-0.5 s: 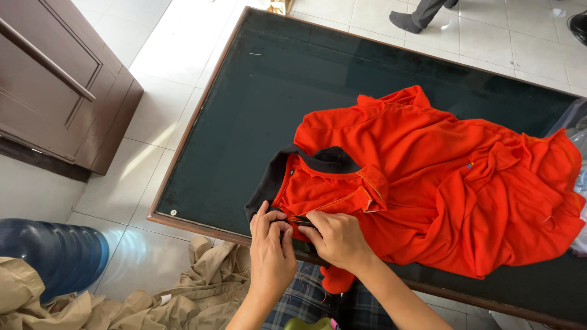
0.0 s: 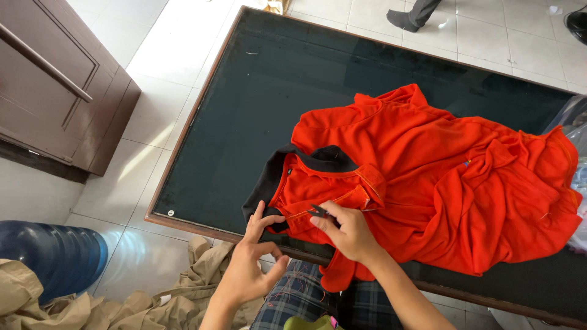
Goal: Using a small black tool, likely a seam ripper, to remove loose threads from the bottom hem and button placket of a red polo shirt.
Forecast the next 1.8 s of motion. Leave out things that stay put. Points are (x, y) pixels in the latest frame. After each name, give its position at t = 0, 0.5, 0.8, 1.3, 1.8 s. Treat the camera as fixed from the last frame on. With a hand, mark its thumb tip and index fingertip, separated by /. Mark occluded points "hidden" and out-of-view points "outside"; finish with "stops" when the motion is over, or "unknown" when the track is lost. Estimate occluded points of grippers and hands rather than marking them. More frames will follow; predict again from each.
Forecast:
small black thread snips: (322, 214) (314, 218) (309, 226) (308, 228) (305, 224)
left hand: (290, 258)/(282, 271) (294, 239)/(296, 236) (289, 238)/(291, 239) (289, 238)/(293, 240) (292, 245)/(297, 248)
right hand: (313, 225)/(316, 223) (310, 231)/(311, 221) (305, 237)/(321, 239) (302, 239)/(313, 236) (306, 231)/(315, 235)

